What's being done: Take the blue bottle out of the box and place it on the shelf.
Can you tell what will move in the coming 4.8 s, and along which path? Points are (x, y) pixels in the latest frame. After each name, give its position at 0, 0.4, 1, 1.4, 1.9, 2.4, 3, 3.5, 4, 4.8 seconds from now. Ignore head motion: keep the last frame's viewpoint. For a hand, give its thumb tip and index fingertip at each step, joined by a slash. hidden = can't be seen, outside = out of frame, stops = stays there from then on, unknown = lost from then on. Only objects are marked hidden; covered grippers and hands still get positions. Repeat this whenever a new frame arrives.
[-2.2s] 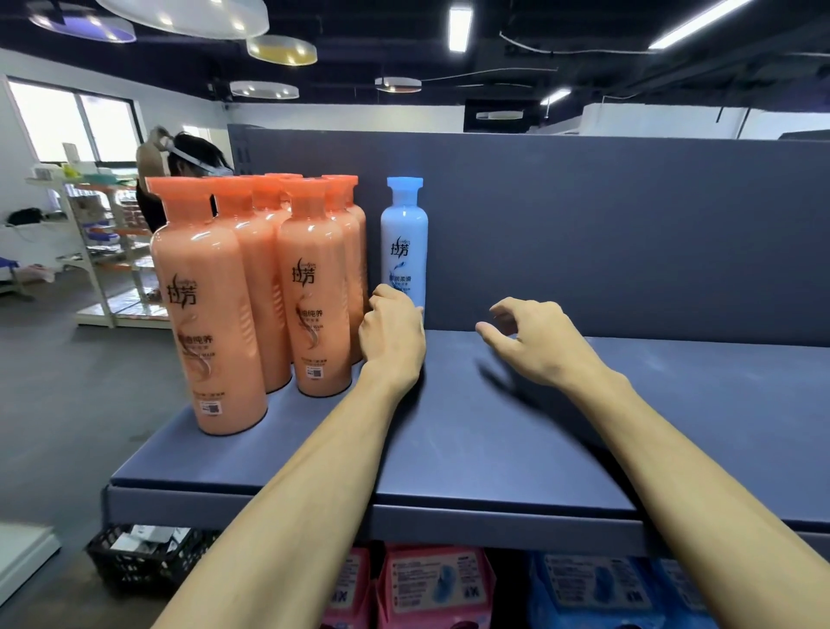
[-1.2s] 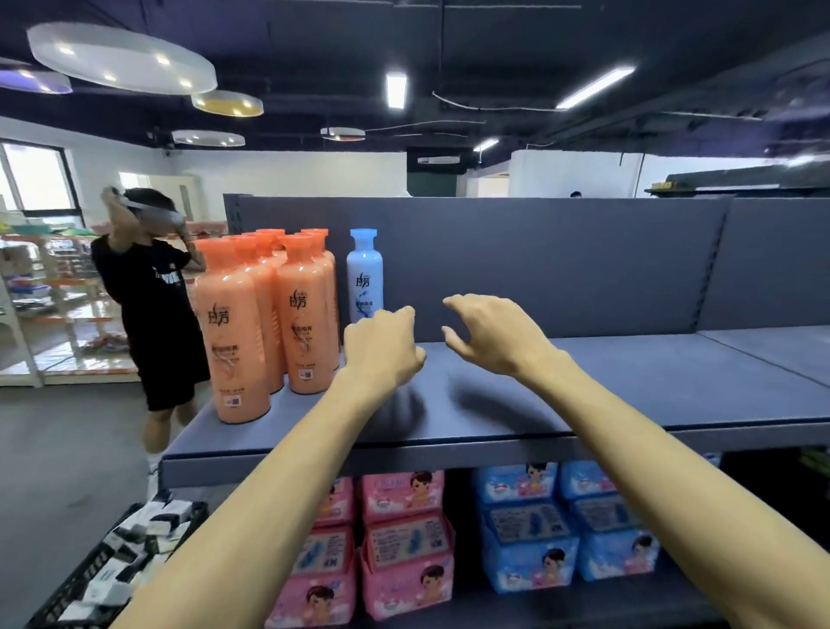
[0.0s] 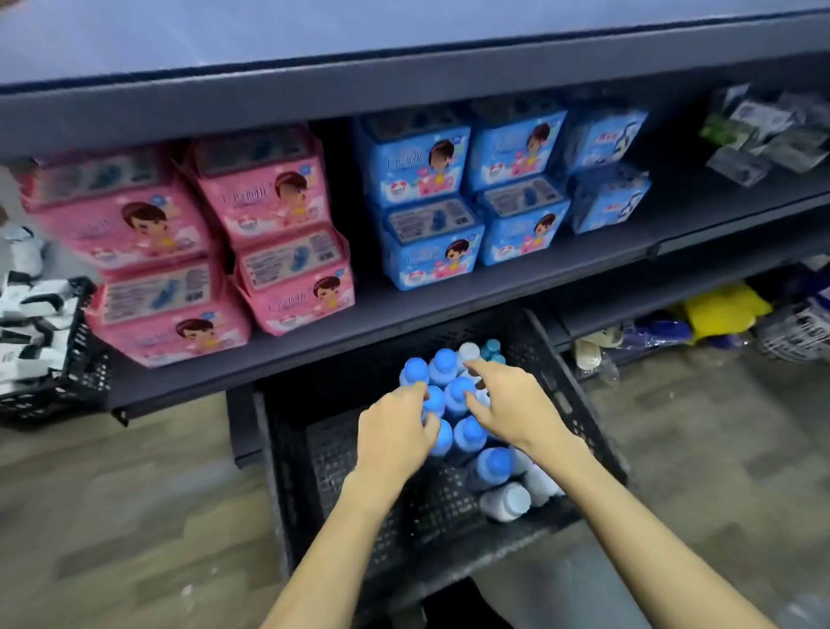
blue shampoo bottle: (440, 438) (440, 438) (429, 428) (427, 430) (418, 386) (399, 227) outside outside outside outside
left hand: (434, 407)/(425, 399) (431, 439)/(422, 432) (411, 463)/(406, 447) (404, 464)/(399, 447) (399, 417)/(391, 397) (368, 287)/(362, 273) outside outside outside outside
right hand: (469, 393)/(467, 371) (450, 447)/(449, 428) (428, 453)/(437, 421) (421, 453)/(438, 424) (416, 385)/(439, 362) (408, 223)/(431, 186) outside unknown

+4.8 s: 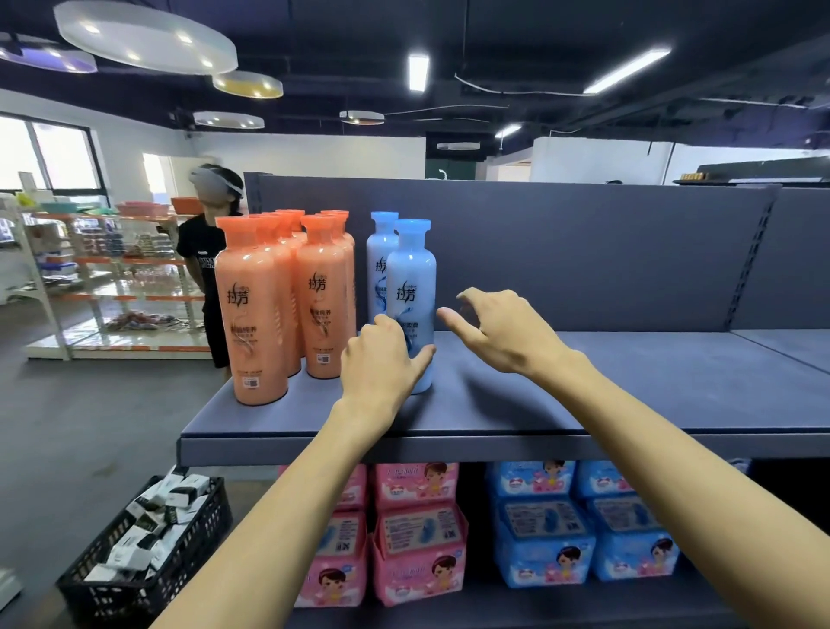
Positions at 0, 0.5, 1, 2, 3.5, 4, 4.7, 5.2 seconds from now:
blue shampoo bottle: (411, 303) (392, 289) (387, 277) (382, 283) stops
left hand: (431, 343)/(390, 339) (407, 325)/(373, 323) (400, 316)/(370, 315) (414, 347)/(397, 339) outside outside outside outside
right hand: (440, 308)/(460, 303) (440, 323)/(455, 317) (447, 325)/(454, 312) (458, 332)/(466, 304) outside outside outside outside

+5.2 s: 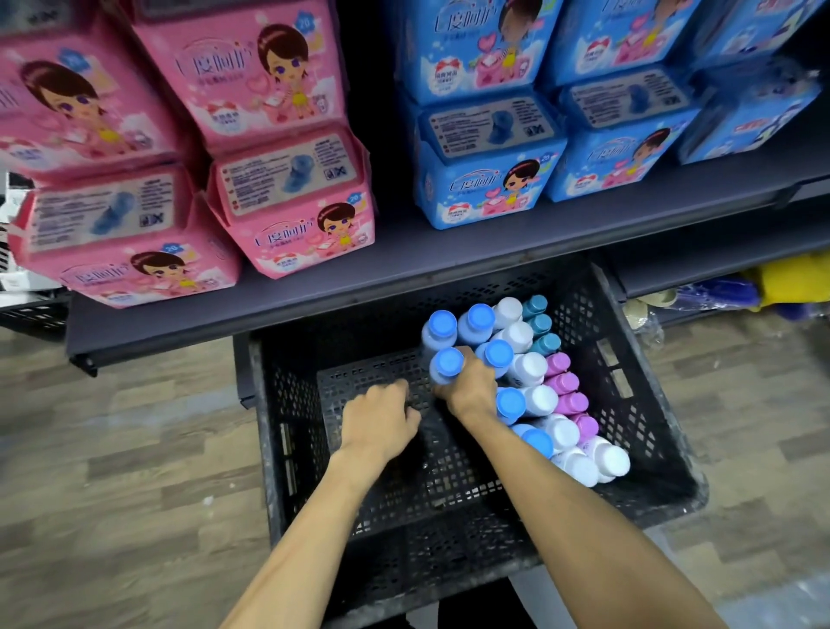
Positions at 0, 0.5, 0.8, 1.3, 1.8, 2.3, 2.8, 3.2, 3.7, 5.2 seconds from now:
blue shampoo bottle: (446, 367) (446, 355) (462, 323) (600, 90) hidden hidden hidden hidden hidden hidden
left hand: (412, 403)/(403, 398) (404, 378)/(399, 358) (398, 328)/(399, 299) (392, 135)/(393, 89) unknown
right hand: (441, 382)/(449, 366) (437, 368)/(461, 352) (445, 326)/(471, 273) (527, 33)/outside unknown

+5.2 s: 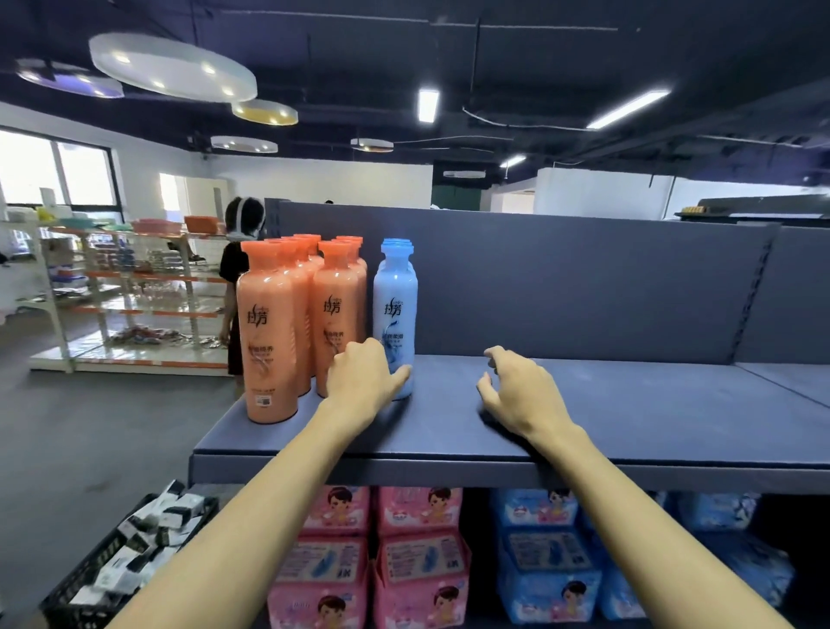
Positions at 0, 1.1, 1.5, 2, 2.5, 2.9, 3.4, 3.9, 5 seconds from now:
blue shampoo bottle: outside outside outside outside outside outside outside outside (479, 332)
left hand: (407, 363)/(374, 362) (618, 506)/(601, 496) outside outside outside outside outside (492, 628)/(481, 614) (430, 360)/(412, 360)
right hand: (489, 375)/(491, 362) (656, 479)/(659, 466) outside outside outside outside outside outside/(547, 614) (447, 310)/(507, 314)

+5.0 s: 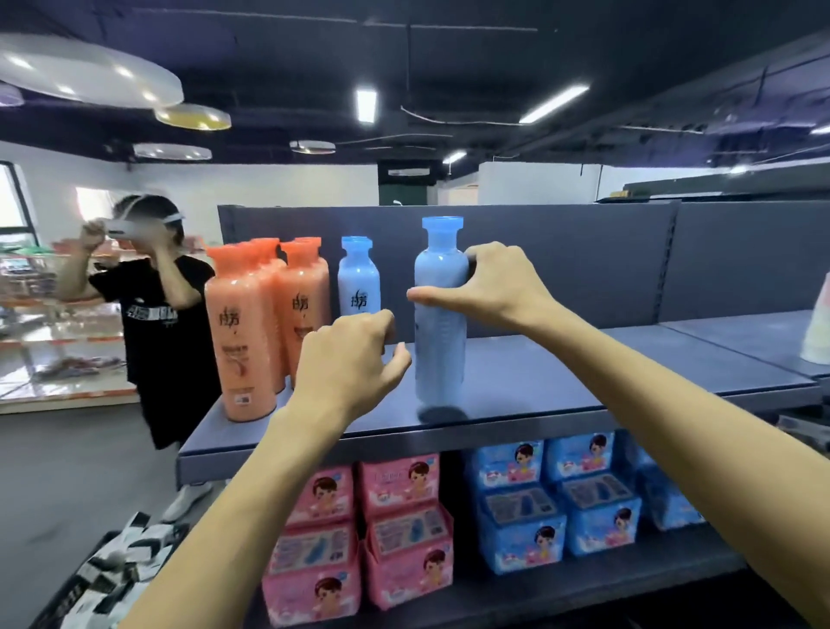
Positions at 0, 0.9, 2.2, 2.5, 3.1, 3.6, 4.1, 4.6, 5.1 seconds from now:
blue shampoo bottle: (441, 311) (424, 327) (417, 326) (411, 324) (366, 327) (360, 325) (366, 320) stops
left hand: (400, 340)/(383, 342) (407, 367)/(388, 366) (373, 378)/(356, 375) (360, 379)/(342, 381) (338, 383)/(321, 385) (344, 377)/(322, 382) (377, 371)/(358, 371) (544, 459)/(521, 455) outside
right hand: (410, 293)/(463, 294) (411, 347)/(432, 319) (400, 383)/(442, 360) (406, 383)/(434, 359) (362, 386)/(386, 361) (358, 385)/(376, 362) (375, 395)/(400, 360) (549, 436)/(543, 414) outside/(595, 628)

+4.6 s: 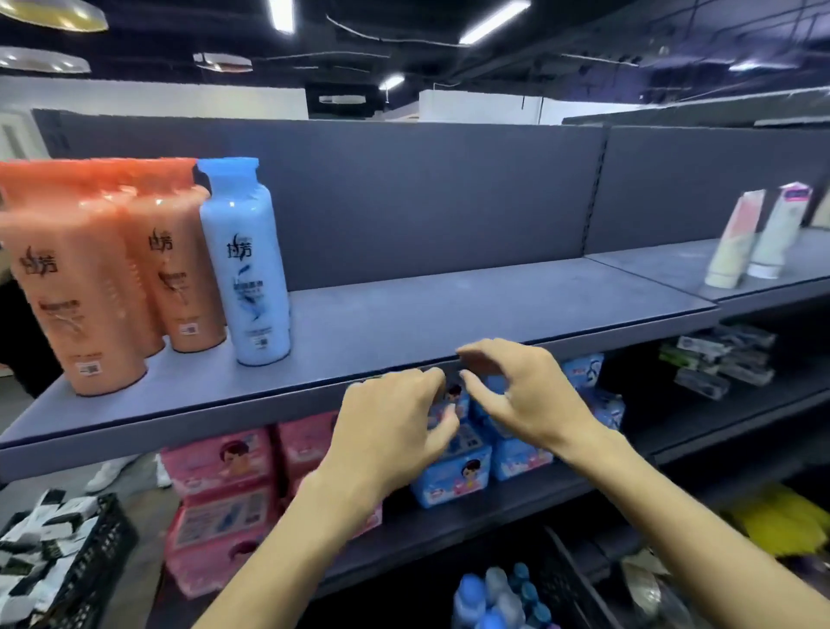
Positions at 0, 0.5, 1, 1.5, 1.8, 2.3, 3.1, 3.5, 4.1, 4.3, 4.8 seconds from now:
blue shampoo bottle: hidden outside outside outside outside (485, 590) (464, 364) (416, 237) (385, 253) (385, 253) (340, 240)
left hand: (455, 405)/(432, 402) (480, 598)/(461, 595) outside outside outside (450, 627)/(441, 609) (419, 388)/(409, 387) (369, 312)/(362, 309) (356, 323)/(349, 326) (352, 326)/(343, 326) (345, 317)/(334, 317)
right hand: (465, 378)/(458, 355) (520, 574)/(512, 544) outside outside outside (486, 605)/(493, 568) (459, 317)/(467, 308) (407, 196)/(423, 198) (374, 219)/(389, 216) (382, 295)/(409, 256) (343, 306)/(367, 283)

